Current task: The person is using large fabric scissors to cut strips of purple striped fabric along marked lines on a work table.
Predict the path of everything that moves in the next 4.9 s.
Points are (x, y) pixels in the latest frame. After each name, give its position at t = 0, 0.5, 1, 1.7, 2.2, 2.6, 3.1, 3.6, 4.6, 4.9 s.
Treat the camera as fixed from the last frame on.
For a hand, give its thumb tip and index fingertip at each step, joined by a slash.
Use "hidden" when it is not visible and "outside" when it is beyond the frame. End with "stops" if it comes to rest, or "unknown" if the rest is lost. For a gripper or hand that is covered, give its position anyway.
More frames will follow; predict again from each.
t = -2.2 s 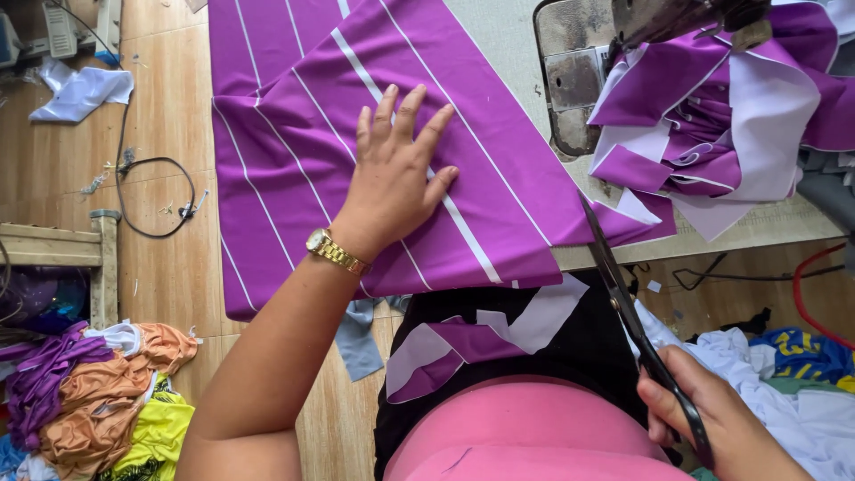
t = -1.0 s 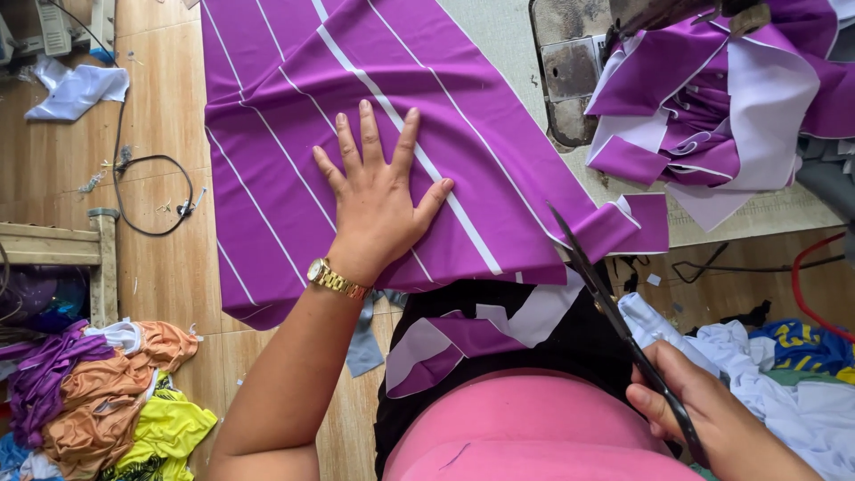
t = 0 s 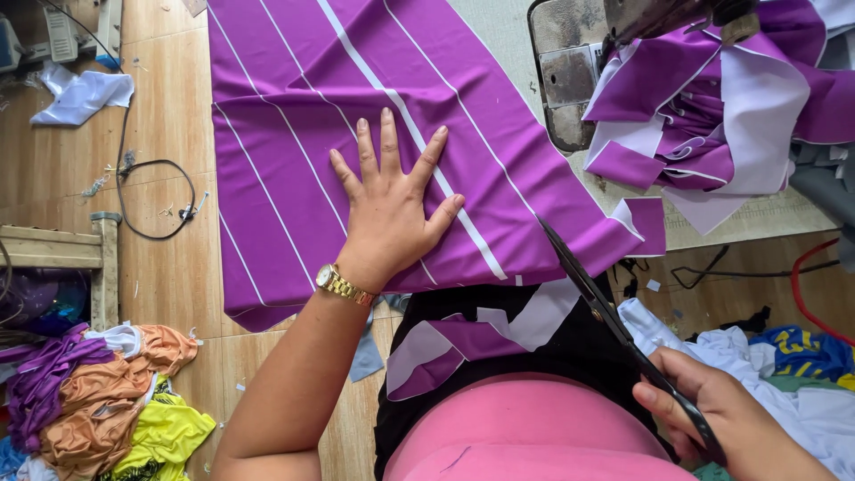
large black fabric scissors: (612, 321) (605, 319) (587, 302) (567, 271) (556, 250) (553, 228) (532, 204) (510, 170) (468, 116) (455, 98)
left hand: (465, 198)/(445, 126) (472, 218)/(435, 137) (476, 229)/(425, 144) (494, 241)/(482, 210) (502, 243)/(503, 223) (532, 274)/(534, 217) (538, 289)/(541, 231) (538, 296)/(546, 236) (546, 300)/(557, 239) (546, 303)/(558, 241)
right hand: (636, 389)/(657, 401) (623, 383)/(652, 397) (605, 366)/(638, 379) (582, 328)/(612, 343) (567, 293)/(606, 320) (565, 268)/(606, 295) (539, 240)/(566, 268) (510, 199)/(552, 221) (461, 134)/(497, 164) (446, 121)/(480, 137)

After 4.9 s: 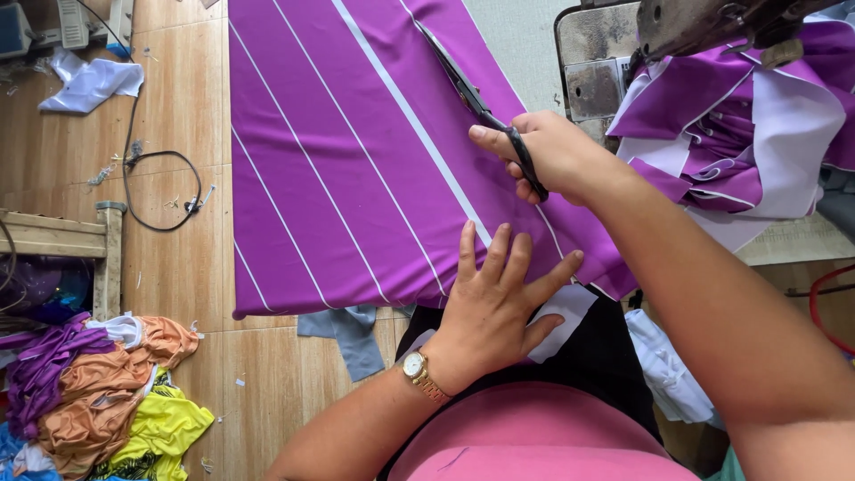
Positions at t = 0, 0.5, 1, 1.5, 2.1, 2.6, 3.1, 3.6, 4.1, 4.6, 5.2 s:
large black fabric scissors: (480, 110) (461, 76) (438, 37) (437, 35) (432, 12) (439, 11) outside outside (420, 1) (426, 43) (432, 34)
purple fabric with white stripes: (397, 160) (395, 158) (396, 151) (397, 152) (402, 152) (401, 150) (398, 147) (395, 146) (378, 157) (364, 161) (368, 158)
purple fabric strip with white back: hidden hidden hidden hidden hidden hidden hidden hidden hidden (504, 316) (491, 360)
left hand: (561, 320)/(578, 258) (561, 324)/(580, 260) (559, 326)/(579, 264) (511, 236)/(503, 189) (511, 203)/(519, 140) (514, 212)/(524, 150) (514, 214)/(525, 152) (509, 217)/(518, 179) (565, 282)/(575, 278) (445, 404)/(438, 391) (493, 398)/(479, 404)
right hand: (469, 132)/(503, 150) (451, 93)/(493, 112) (424, 49)/(461, 81) (419, 54)/(457, 70) (410, 18)/(449, 53) (417, 24)/(455, 43) outside/(445, 20) outside/(427, 15) (402, 48)/(446, 24) (406, 50)/(447, 40) (414, 46)/(452, 30)

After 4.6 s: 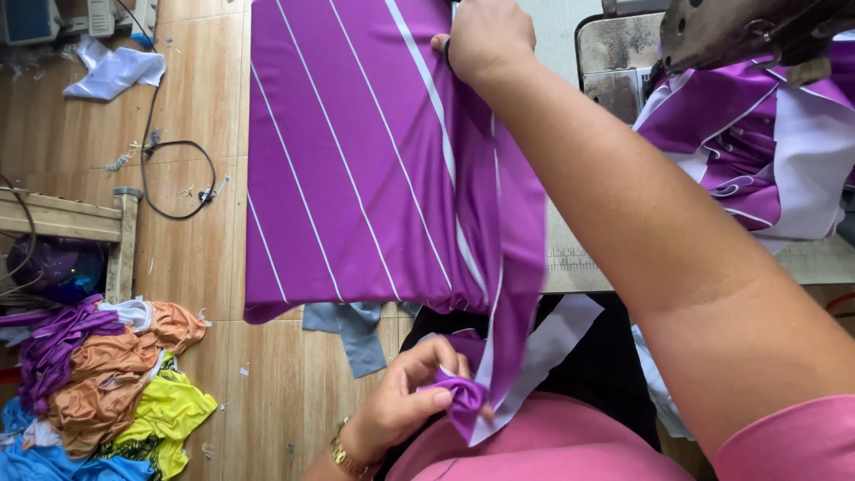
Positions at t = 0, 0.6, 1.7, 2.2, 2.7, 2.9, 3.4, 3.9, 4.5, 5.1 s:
large black fabric scissors: (449, 37) (456, 28) (579, 209) (604, 258) (601, 279) (606, 279) (632, 283) (661, 347) (636, 342) (633, 345)
purple fabric with white stripes: (381, 154) (384, 150) (423, 113) (438, 88) (425, 118) (431, 103) (421, 93) (427, 117) (423, 124) (422, 131)
purple fabric strip with white back: (514, 314) (498, 358) (478, 353) stops
left hand: (452, 397)/(446, 384) (499, 395)/(485, 400) (470, 140)/(436, 64) (538, 115)/(507, 47) (393, 3)/(324, 1) outside (460, 141)/(427, 64) (488, 190)/(465, 121) (485, 202)/(445, 134) (489, 214)/(451, 142)
right hand: (429, 43)/(470, 35) (437, 40)/(476, 25) (585, 275)/(599, 272) (606, 313)/(623, 326) (607, 331)/(628, 350) (612, 331)/(633, 347) (638, 354)/(645, 348) (676, 407)/(659, 405) (670, 406)/(662, 415) (646, 405)/(673, 420)

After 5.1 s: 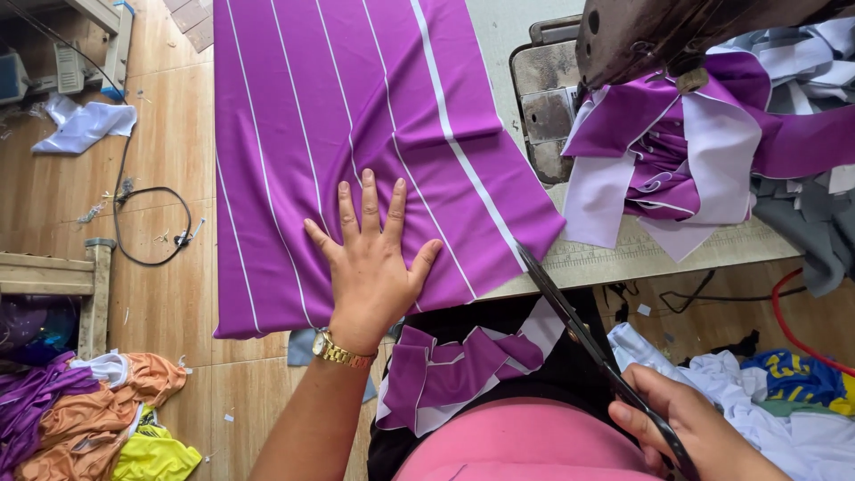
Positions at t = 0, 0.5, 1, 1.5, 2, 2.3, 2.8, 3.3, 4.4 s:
large black fabric scissors: (592, 350) (584, 348) (583, 343) (566, 331) (565, 336) (559, 331) (567, 338) (573, 346) (565, 318)
left hand: (440, 238)/(399, 175) (455, 262)/(414, 195) (439, 220)/(408, 156) (410, 215)/(371, 157) (425, 231)/(386, 171) (527, 304)/(520, 228) (434, 221)/(404, 167) (438, 247)/(394, 184) (440, 261)/(397, 197)
right hand: (609, 407)/(635, 420) (601, 406)/(617, 419) (598, 403)/(625, 416) (575, 386)/(601, 398) (572, 382)/(602, 398) (562, 375)/(592, 391) (578, 387)/(596, 404) (587, 404)/(612, 415) (579, 373)/(610, 390)

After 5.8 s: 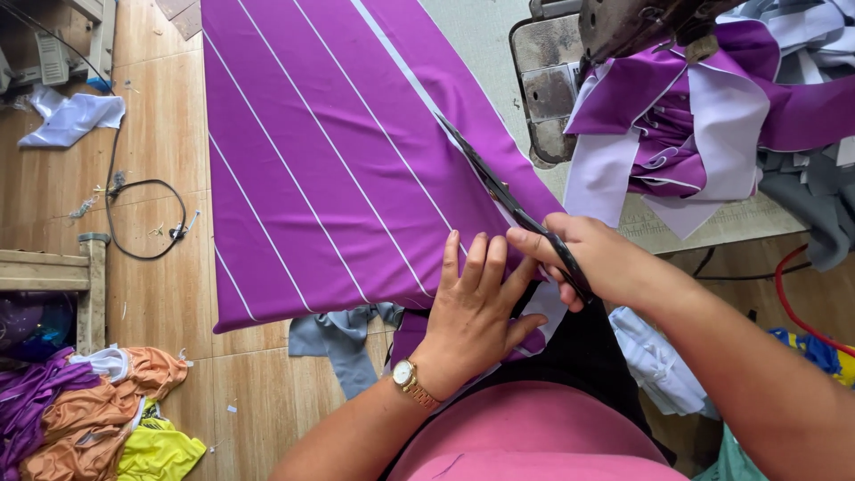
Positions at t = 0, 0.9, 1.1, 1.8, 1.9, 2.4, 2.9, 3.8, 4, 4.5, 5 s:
large black fabric scissors: (514, 210) (458, 134) (453, 128) (429, 90) (440, 98) (521, 179) (497, 156) (452, 95) (441, 76) (423, 48) (411, 24)
left hand: (541, 319)/(534, 253) (544, 324)/(545, 251) (541, 324)/(546, 250) (537, 315)/(527, 251) (474, 242)/(457, 197) (476, 258)/(458, 205) (528, 256)/(510, 193) (533, 257)/(524, 192) (534, 258)/(527, 197) stops
right hand: (507, 237)/(541, 265) (450, 151)/(480, 185) (443, 143)/(476, 172) (419, 106)/(460, 125) (433, 113)/(469, 134) (523, 199)/(542, 234) (491, 177)/(520, 207) (438, 107)/(488, 132) (419, 81)/(463, 117) (402, 52)/(443, 88) (385, 29)/(428, 51)

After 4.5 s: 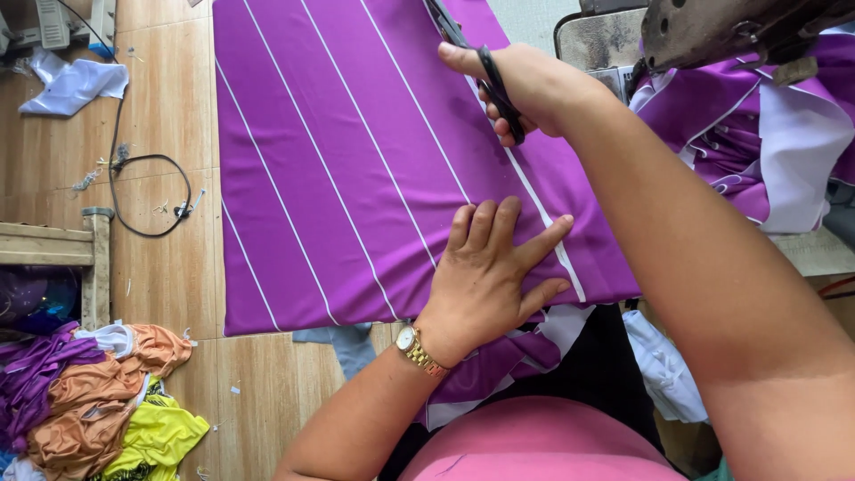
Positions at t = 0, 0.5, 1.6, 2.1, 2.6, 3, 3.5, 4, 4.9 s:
large black fabric scissors: (462, 45) (448, 14) hidden hidden (450, 46) (535, 100) (631, 272) (656, 364) (609, 351)
purple fabric with white stripes: (390, 167) (387, 161) hidden hidden (392, 176) (421, 167) (395, 152) (404, 158) (404, 166)
purple fabric strip with white back: hidden hidden (587, 270) (478, 363) stops
left hand: (568, 285)/(567, 220) (567, 287)/(569, 222) (626, 374)/(630, 357) (454, 396)/(440, 354) (456, 263)/(436, 193) (437, 59)/outside (454, 168)/(397, 95) (486, 236)/(448, 159) (493, 253)/(454, 173)
right hand: (438, 48)/(480, 91) (419, 19)/(465, 47) unknown

